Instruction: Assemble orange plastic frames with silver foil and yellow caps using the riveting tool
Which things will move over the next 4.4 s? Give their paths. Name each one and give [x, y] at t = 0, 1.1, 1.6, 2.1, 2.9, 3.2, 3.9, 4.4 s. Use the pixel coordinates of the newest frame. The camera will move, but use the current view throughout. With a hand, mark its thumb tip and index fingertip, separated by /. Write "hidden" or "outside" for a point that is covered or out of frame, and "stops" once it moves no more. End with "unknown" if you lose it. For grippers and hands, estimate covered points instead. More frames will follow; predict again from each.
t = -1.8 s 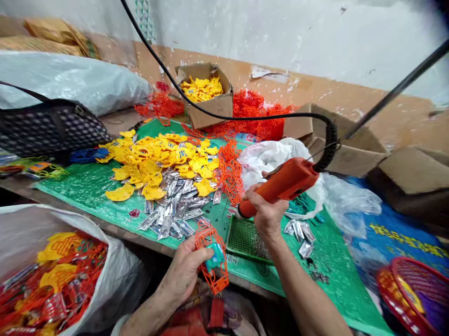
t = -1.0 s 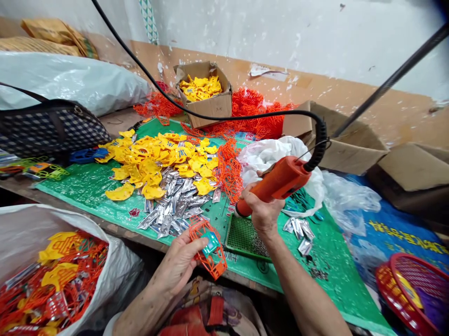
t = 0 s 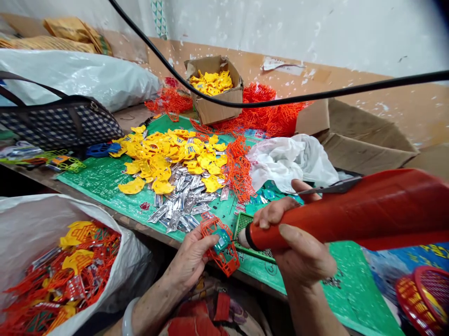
orange electric screwdriver: [347, 217] [337, 221] [321, 188] [311, 189] [317, 188] [355, 199] [312, 189] [309, 189]
right hand: [277, 224]/[300, 184] [270, 231]/[290, 192] [278, 191]/[282, 195] [273, 192]/[282, 189] [279, 192]/[285, 193] [289, 199]/[307, 181] [273, 193]/[280, 194] [272, 193]/[280, 191]

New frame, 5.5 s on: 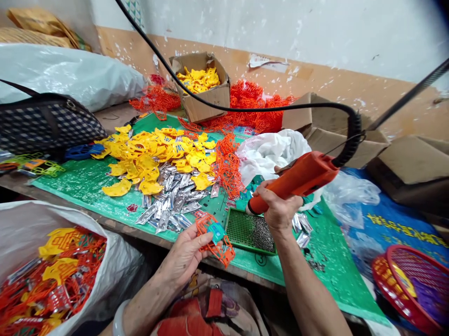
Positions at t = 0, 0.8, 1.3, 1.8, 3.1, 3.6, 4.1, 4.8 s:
orange electric screwdriver: [293, 181] [288, 181] [309, 181] [336, 191] [326, 207] [325, 208] [323, 210] [316, 212]
right hand: [259, 187]/[264, 189] [256, 188]/[264, 184] [267, 187]/[276, 185] [276, 208]/[290, 177] [259, 219]/[277, 180] [260, 219]/[277, 184] [258, 223]/[272, 186] [253, 231]/[259, 189]

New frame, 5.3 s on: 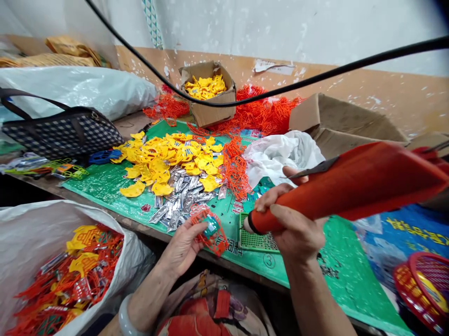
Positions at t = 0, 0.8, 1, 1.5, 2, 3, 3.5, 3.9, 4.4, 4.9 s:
orange electric screwdriver: [340, 189] [315, 143] [359, 139] stops
orange plastic frame with teal insert: [209, 231] [226, 235] [220, 232] [226, 238] [231, 243] [223, 225] [229, 228] [229, 225] [230, 221] [232, 220]
silver foil strip: hidden hidden hidden hidden [311, 237] [241, 226] [236, 230] [236, 230] [234, 232] hidden
left hand: [212, 225]/[211, 215] [224, 228]/[229, 218] [221, 229]/[225, 219] [220, 235]/[224, 224] [225, 239]/[231, 225] [223, 228]/[215, 204] [227, 233]/[234, 234] [230, 237]/[236, 233] [228, 234]/[236, 236] [225, 235]/[235, 233]
right hand: [268, 204]/[283, 174] [278, 188]/[290, 172] [314, 223]/[308, 220] [323, 243]/[307, 234] [321, 242]/[314, 239] [245, 232]/[247, 232] [239, 233]/[241, 233] [237, 230]/[246, 233] [236, 233]/[239, 230] [242, 237]/[242, 237]

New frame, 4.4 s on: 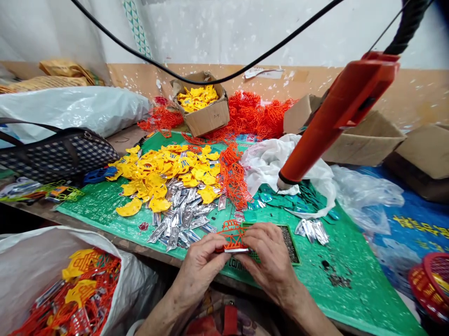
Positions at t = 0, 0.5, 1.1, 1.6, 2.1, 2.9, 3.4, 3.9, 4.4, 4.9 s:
orange electric screwdriver: [331, 119] [331, 119] [331, 119] [331, 119] [331, 119] [331, 119] [331, 119] [331, 119] [323, 147] [308, 183]
orange plastic frame with teal insert: [232, 237] [234, 236] [234, 238] [234, 244] [236, 240] [235, 244] [219, 275] [216, 265] [215, 255] [225, 254]
silver foil strip: [236, 249] hidden hidden hidden hidden hidden [223, 281] [216, 254] [215, 247] [223, 249]
left hand: [230, 252]/[238, 253] [227, 254]/[238, 251] [225, 257]/[238, 254] [222, 261]/[238, 261] [221, 256]/[231, 255] [220, 263]/[233, 256] [214, 285]/[216, 299] [222, 257]/[223, 256] [222, 248]/[223, 249] [231, 249]/[233, 256]
right hand: [238, 250]/[241, 247] [245, 255]/[245, 256] [244, 258]/[243, 257] [244, 260]/[240, 256] [249, 257]/[241, 254] [246, 261]/[240, 260] [221, 288]/[225, 284] [310, 205]/[357, 179] [284, 190]/[287, 159] [265, 205]/[271, 201]

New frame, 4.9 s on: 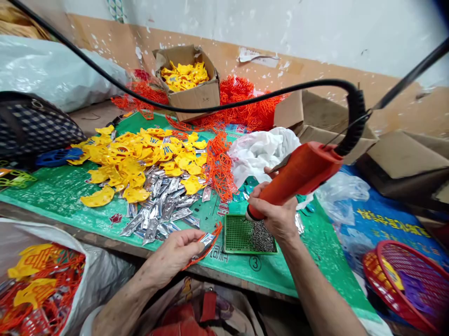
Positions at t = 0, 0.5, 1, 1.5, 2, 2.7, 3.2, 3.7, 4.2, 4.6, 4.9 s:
orange electric screwdriver: [295, 177] [297, 181] [291, 183] [300, 181] [324, 199] [308, 200] [304, 201] [313, 203] [286, 185] [281, 186] [277, 185]
orange plastic frame with teal insert: [206, 247] [207, 244] [208, 244] [209, 243] [207, 254] [208, 259] [208, 262] [207, 259] [207, 245] stops
left hand: [212, 243]/[214, 248] [214, 239]/[212, 248] [214, 240]/[214, 242] [216, 241]/[219, 236] [218, 245]/[220, 243] [219, 247]/[221, 246] [219, 250]/[220, 245] [219, 247]/[219, 241] [213, 236]/[212, 232] [211, 236]/[210, 233] [210, 238]/[210, 232]
right hand: [250, 198]/[256, 195] [251, 195]/[258, 196] [248, 196]/[257, 196] [254, 194]/[261, 194] [248, 219]/[268, 173] [233, 225]/[250, 193] [230, 228]/[243, 212] [238, 226]/[251, 201] [245, 198]/[249, 200] [241, 199]/[247, 200] [239, 200]/[246, 198]

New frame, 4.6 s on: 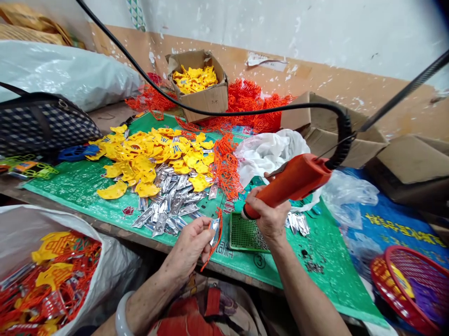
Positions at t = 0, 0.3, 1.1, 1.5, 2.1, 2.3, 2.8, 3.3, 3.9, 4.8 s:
orange electric screwdriver: [288, 184] [284, 183] [301, 182] [299, 183] [300, 183] [299, 183] [317, 182] [326, 199] [314, 198] [304, 203]
orange plastic frame with teal insert: [214, 239] [214, 239] [217, 237] [215, 237] [216, 236] [216, 236] [221, 241] [219, 247] [219, 250] [216, 254]
silver foil strip: [214, 230] [213, 229] [218, 230] [215, 231] [216, 230] [216, 229] [220, 234] stops
left hand: [218, 230]/[217, 228] [217, 232]/[216, 227] [224, 233]/[221, 229] [221, 234]/[220, 230] [220, 233]/[219, 228] [220, 232]/[219, 227] [223, 234]/[222, 233] [227, 232]/[227, 235] [229, 230]/[229, 235] [231, 236]/[231, 239]
right hand: [248, 196]/[253, 197] [246, 197]/[253, 195] [258, 195]/[264, 195] [258, 196]/[264, 197] [258, 196]/[264, 197] [257, 196]/[264, 197] [265, 196]/[273, 196] [250, 225]/[263, 190] [243, 225]/[246, 218] [224, 240]/[234, 235]

